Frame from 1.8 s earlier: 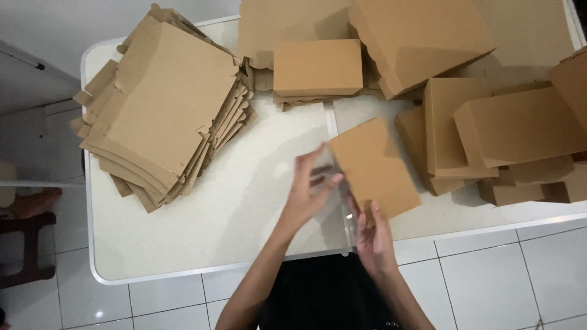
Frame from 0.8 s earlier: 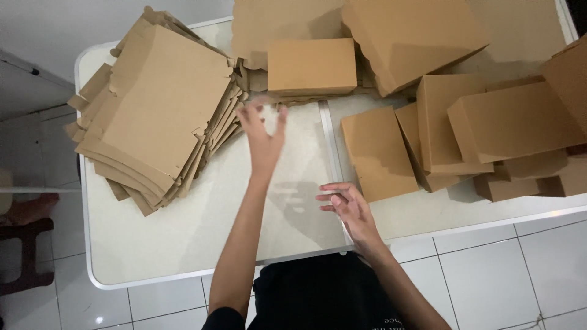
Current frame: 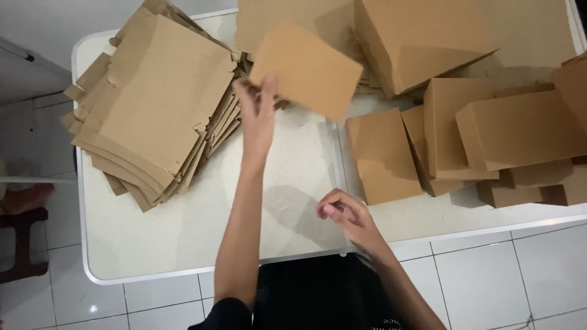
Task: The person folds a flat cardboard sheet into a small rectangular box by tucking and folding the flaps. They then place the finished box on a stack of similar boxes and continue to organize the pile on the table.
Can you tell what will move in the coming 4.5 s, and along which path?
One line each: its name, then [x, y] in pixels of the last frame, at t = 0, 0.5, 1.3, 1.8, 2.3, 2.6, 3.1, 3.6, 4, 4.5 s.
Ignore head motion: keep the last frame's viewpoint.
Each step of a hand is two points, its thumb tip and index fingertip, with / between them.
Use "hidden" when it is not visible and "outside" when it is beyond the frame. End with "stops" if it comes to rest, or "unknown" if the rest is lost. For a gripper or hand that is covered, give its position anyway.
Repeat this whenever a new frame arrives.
small folded cardboard box: [383, 156] [383, 156] [383, 160] [300, 148] [296, 175] [293, 190] stops
small folded cardboard box: [306, 72] [315, 156] [361, 166] [333, 155] [309, 153] stops
small folded cardboard box: [416, 148] [416, 148] [416, 148] [416, 148] [416, 148] [416, 148] [416, 148] [416, 148] [416, 148] [429, 122]
small folded cardboard box: [448, 128] [448, 128] [448, 128] [448, 128] [448, 128] [448, 128] [448, 128] [448, 128] [449, 110] [447, 111]
small folded cardboard box: [521, 130] [521, 130] [521, 130] [521, 130] [521, 130] [521, 130] [521, 130] [521, 130] [529, 121] [524, 121]
left hand: [271, 70]/[239, 77] [273, 140]/[264, 124] [334, 179]/[328, 154] [314, 178]/[303, 156] [330, 200]/[319, 178] [376, 216]/[378, 206] [471, 165]/[425, 127] [493, 152]/[450, 115] [461, 161]/[456, 127] [460, 156]/[435, 118]
right hand: [325, 208]/[317, 209] [350, 201]/[383, 161] [381, 205]/[393, 177] [341, 195]/[365, 158] [364, 209]/[359, 199] [412, 208]/[411, 210] [468, 197]/[531, 175] [499, 178]/[513, 158] [516, 152]/[546, 130] [496, 159]/[531, 136]

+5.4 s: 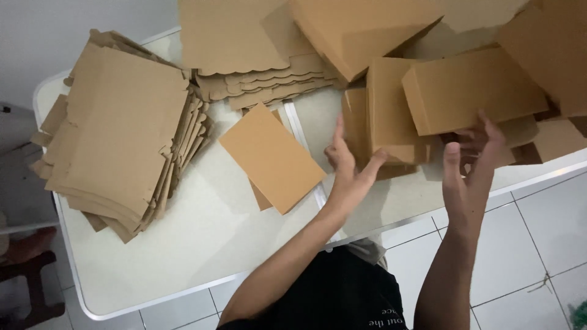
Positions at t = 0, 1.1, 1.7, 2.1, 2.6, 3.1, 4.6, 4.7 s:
small folded cardboard box: [358, 128] [326, 119] [309, 121] [309, 121] [333, 181] hidden hidden hidden
small folded cardboard box: [393, 110] [364, 112] [345, 119] [344, 128] [316, 131] stops
small folded cardboard box: [472, 91] [479, 98] [485, 110] [479, 115] [479, 115] [479, 115] [488, 115] [488, 116]
small folded cardboard box: [515, 132] [468, 57] [457, 72] [456, 72] [456, 72] [456, 72] [469, 67] [469, 65]
left hand: [386, 149]/[338, 116] [375, 172]/[387, 131] [387, 180]/[360, 120] [230, 170]/[195, 155] [245, 139]/[240, 138] [273, 172]/[253, 140] [481, 99]/[447, 72] [478, 99]/[443, 71]
right hand: [452, 141]/[481, 113] [474, 133]/[513, 114] [460, 161]/[537, 150] [383, 174]/[398, 160] [333, 135]/[340, 116] [409, 170]/[381, 173] [523, 120]/[546, 92] [528, 121]/[538, 98]

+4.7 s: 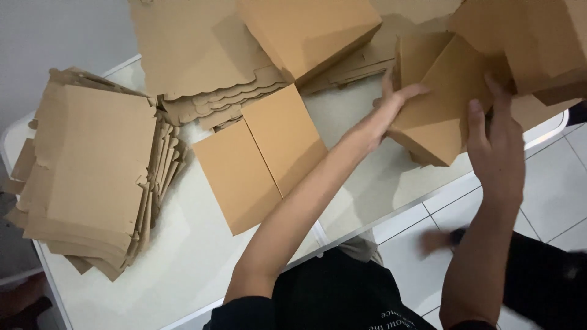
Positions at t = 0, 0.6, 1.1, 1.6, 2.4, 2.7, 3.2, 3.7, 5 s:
small folded cardboard box: [272, 207] [272, 207] [272, 207] [272, 207] [272, 207] [272, 207] hidden hidden [257, 216]
small folded cardboard box: [444, 101] [409, 104] [405, 96] [418, 108] [359, 138] [364, 139] [360, 136] [350, 134] [336, 135]
small folded cardboard box: [418, 55] [374, 59] [366, 48] [383, 45] [336, 78] [334, 81] [331, 80] [323, 80] [320, 119]
large square cardboard box: [546, 44] [546, 44] [484, 34] [477, 20] [410, 30] stops
large square cardboard box: [482, 26] [482, 26] [521, 80] [480, 57] [450, 88] stops
left hand: [426, 88]/[397, 64] [404, 107]/[368, 78] [395, 97]/[363, 51] [420, 115]/[393, 59] [377, 147]/[319, 101] [210, 191]/[168, 159] [239, 234]/[207, 182] [261, 223]/[216, 186] [252, 220]/[229, 196]
right hand: [479, 102]/[486, 78] [441, 108]/[455, 67] [506, 83]/[461, 64] [523, 56]/[480, 63] [359, 128]/[369, 104] [362, 130]/[393, 91] [351, 119]/[376, 67] [332, 93]/[345, 78] [368, 179]/[377, 132]

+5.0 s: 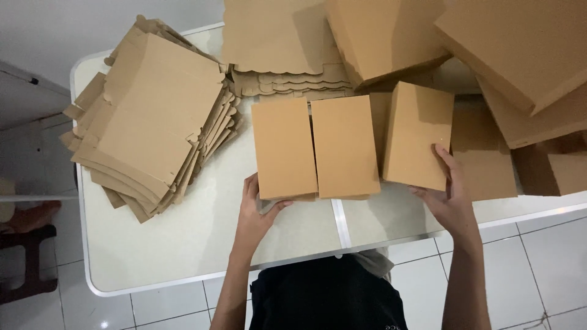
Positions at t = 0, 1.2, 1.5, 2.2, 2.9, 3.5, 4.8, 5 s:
small folded cardboard box: [295, 198] [274, 205] [274, 205] [274, 205] [274, 205] [273, 203] hidden hidden
small folded cardboard box: [284, 149] [257, 157] [257, 157] [257, 157] [257, 157] [258, 155] [314, 204] [314, 204]
small folded cardboard box: [345, 147] [345, 147] [345, 147] [311, 146] [312, 149] [370, 182] stops
small folded cardboard box: [418, 136] [376, 147] stops
large square cardboard box: [518, 46] [518, 46] [518, 46] [518, 46] [518, 46] [518, 46] [518, 46] [529, 54]
left hand: [290, 200]/[272, 173] [280, 219]/[215, 183] [353, 244]/[356, 231] [349, 214]/[356, 204] [342, 229]/[350, 221] [246, 174]/[233, 148] [276, 190]/[272, 169] [313, 163]/[318, 142]
right hand: [413, 192]/[437, 149] [395, 185]/[435, 145] [379, 93]/[374, 103] [307, 84]/[319, 82] [293, 97]/[301, 100] [332, 116]/[328, 76] outside/[574, 131] [583, 86]/[575, 93]

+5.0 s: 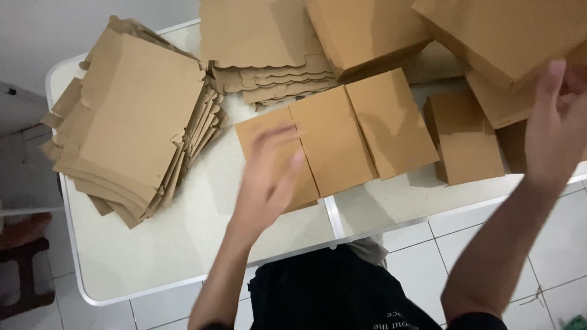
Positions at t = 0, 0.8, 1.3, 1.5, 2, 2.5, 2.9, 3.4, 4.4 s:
large square cardboard box: [504, 32] [350, 81] [291, 123] [290, 120] [290, 125] [299, 126] [304, 124] [247, 128] [265, 133]
large square cardboard box: [509, 99] [509, 99] [509, 99] [509, 99] [509, 99] outside outside [389, 69] [396, 89]
left hand: [297, 158]/[301, 135] [251, 126]/[244, 89] [244, 177]/[228, 144] [263, 185]/[269, 161] [303, 181]/[307, 162] [335, 172]/[330, 168] [362, 177]/[362, 161] [308, 170]/[286, 115] [204, 166]/[199, 140]
right hand: [560, 63]/[553, 70] [436, 117]/[430, 114] [466, 115]/[444, 111] [402, 161]/[400, 148] [514, 122]/[576, 117] [533, 98]/outside outside [466, 120]/[456, 69] [512, 90]/[455, 77]

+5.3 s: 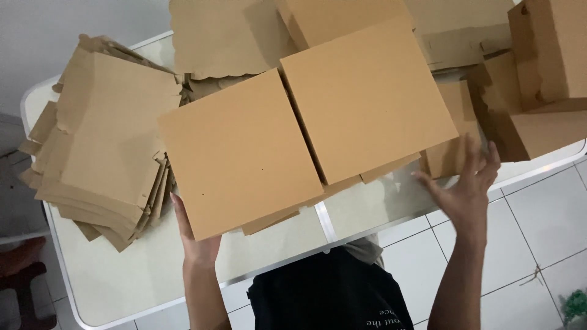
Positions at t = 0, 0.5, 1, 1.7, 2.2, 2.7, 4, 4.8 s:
small folded cardboard box: [271, 221] [271, 221] [271, 221] [271, 221] [271, 221] [275, 215] [328, 197] [346, 192]
small folded cardboard box: [338, 187] [338, 187] [338, 187] [338, 187] [338, 187] [331, 190] [389, 176] [405, 172]
small folded cardboard box: [389, 169] [389, 169] [389, 169] [389, 169] [389, 169] [382, 169] [451, 154] [471, 153]
small folded cardboard box: [457, 128] [455, 119] [507, 139] [340, 113] [315, 114] [323, 107] [408, 82] [434, 78]
large square cardboard box: [241, 154] [242, 155] [216, 153] [245, 157] [242, 161] [245, 151] [320, 128] [350, 119]
large square cardboard box: [369, 101] [369, 101] [369, 101] [369, 101] [369, 101] [391, 86] [483, 70] [497, 70]
left hand: [175, 197]/[204, 166] [200, 196]/[220, 175] [217, 217]/[212, 199] [187, 209]/[188, 175] [186, 203]/[212, 177] [195, 188]/[223, 164] [268, 161]/[275, 135] [294, 141]/[290, 122]
right hand: [416, 177]/[468, 133] [405, 166]/[444, 142] [460, 172]/[500, 159] [325, 195]/[357, 160] [483, 144]/[498, 130] [442, 148]/[417, 126] [480, 152]/[471, 131] [324, 211]/[330, 220]

